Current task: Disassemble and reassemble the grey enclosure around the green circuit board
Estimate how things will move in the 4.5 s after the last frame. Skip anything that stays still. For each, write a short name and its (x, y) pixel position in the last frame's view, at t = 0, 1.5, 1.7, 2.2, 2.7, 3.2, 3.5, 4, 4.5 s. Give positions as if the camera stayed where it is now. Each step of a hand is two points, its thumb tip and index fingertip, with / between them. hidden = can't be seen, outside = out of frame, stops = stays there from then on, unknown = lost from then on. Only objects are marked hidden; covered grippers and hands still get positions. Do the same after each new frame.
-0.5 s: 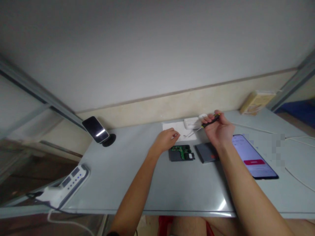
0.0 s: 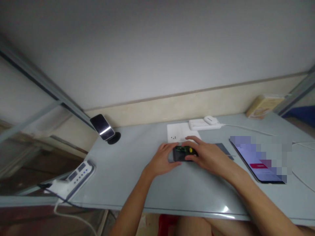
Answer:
black and yellow screwdriver: (202, 153) (211, 167) (211, 167) (211, 168) (212, 171) (209, 182) (208, 181) stops
green circuit board: (185, 151) (191, 172) (191, 172) (191, 172) (191, 172) (189, 171) (189, 170) (188, 167) (188, 168)
grey enclosure lid with red logo: (220, 151) (208, 151) (207, 150) stops
left hand: (182, 165)/(180, 145) (177, 159)/(175, 144) (176, 159)/(175, 145) stops
right hand: (190, 156)/(184, 147) (205, 164)/(197, 151) (206, 166)/(197, 152) (205, 165)/(198, 154) (205, 167)/(199, 159) (196, 180)/(190, 173) (194, 181)/(189, 174) (193, 181)/(187, 171) (193, 180)/(187, 168)

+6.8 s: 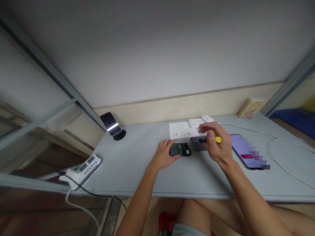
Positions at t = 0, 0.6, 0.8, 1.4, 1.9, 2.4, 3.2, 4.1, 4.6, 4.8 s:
black and yellow screwdriver: (205, 140) (202, 130) (203, 131) (202, 130) (203, 130) (203, 130) (205, 129) (197, 126) (195, 129) (192, 131)
left hand: (179, 156)/(177, 140) (182, 155)/(179, 139) (186, 156)/(185, 138) (188, 153)/(187, 138) (188, 153)/(188, 138) (188, 134)/(190, 133) (186, 136)/(186, 134) (185, 141)/(186, 142) (189, 153)/(187, 137) (189, 154)/(188, 140)
right hand: (207, 131)/(199, 129) (203, 122)/(204, 129) (206, 123)/(205, 130) (205, 122)/(204, 130) (206, 122)/(205, 129) (207, 121)/(205, 128) (211, 118)/(207, 127) (202, 120)/(202, 116) (195, 125)/(196, 120) (193, 127)/(193, 122)

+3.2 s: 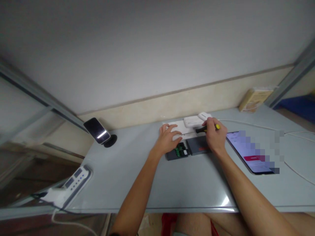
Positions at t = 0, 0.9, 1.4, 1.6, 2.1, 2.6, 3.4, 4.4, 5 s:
black and yellow screwdriver: (201, 130) (192, 128) (189, 132) (187, 134) (185, 135) (184, 135) (188, 132) (188, 133) (187, 137)
left hand: (181, 138)/(181, 135) (180, 144)/(182, 145) (185, 157)/(183, 139) (185, 159)/(183, 142) (185, 159)/(184, 143) stops
right hand: (208, 117)/(204, 127) (197, 121)/(197, 116) (189, 128)/(190, 121) (186, 130)/(187, 123) (186, 130)/(185, 124) (186, 134)/(185, 130) (186, 130)/(186, 130) (193, 123)/(186, 127) (193, 127)/(192, 130)

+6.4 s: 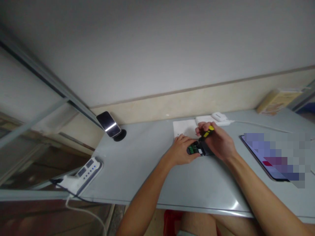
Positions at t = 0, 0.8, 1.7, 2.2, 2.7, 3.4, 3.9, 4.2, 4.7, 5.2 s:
black and yellow screwdriver: (205, 136) (211, 132) (206, 133) (208, 132) (210, 130) (214, 129) (213, 129) (214, 132) (213, 129) (205, 133)
right hand: (214, 121)/(207, 130) (211, 124)/(209, 125) (212, 124)/(210, 127) (215, 122)/(211, 125) (219, 119)/(213, 123) (220, 120)/(213, 123) (222, 119)/(212, 121) (217, 122)/(213, 126) (224, 117)/(212, 122) (208, 121)/(205, 125)

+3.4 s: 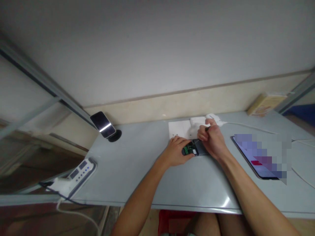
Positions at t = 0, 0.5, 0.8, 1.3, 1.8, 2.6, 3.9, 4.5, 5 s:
black and yellow screwdriver: (206, 130) (205, 131) (206, 133) (205, 130) (198, 134) (209, 126) (199, 129) (195, 132) (195, 132)
left hand: (194, 156)/(192, 142) (194, 156)/(193, 142) (193, 156)/(193, 142) (194, 156)/(193, 143) (194, 155)/(193, 142) (186, 140)/(189, 138) (182, 138)/(182, 137) (178, 135)/(179, 144) (178, 135)/(179, 143)
right hand: (212, 122)/(205, 124) (213, 121)/(205, 123) (209, 124)/(206, 127) (215, 119)/(205, 124) (201, 123)/(199, 126) (217, 119)/(217, 119) (205, 122)/(204, 122) (198, 125)/(199, 124) (198, 125)/(198, 124)

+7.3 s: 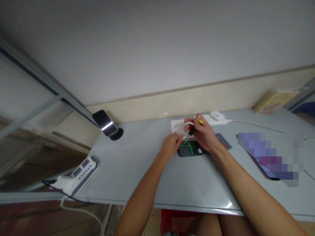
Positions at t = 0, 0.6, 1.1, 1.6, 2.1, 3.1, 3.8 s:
right hand: (194, 121)/(196, 125) (194, 119)/(193, 123) (198, 115)/(193, 120) (197, 117)/(191, 119) (191, 117)/(183, 119) (190, 117)/(188, 122) (195, 117)/(190, 123)

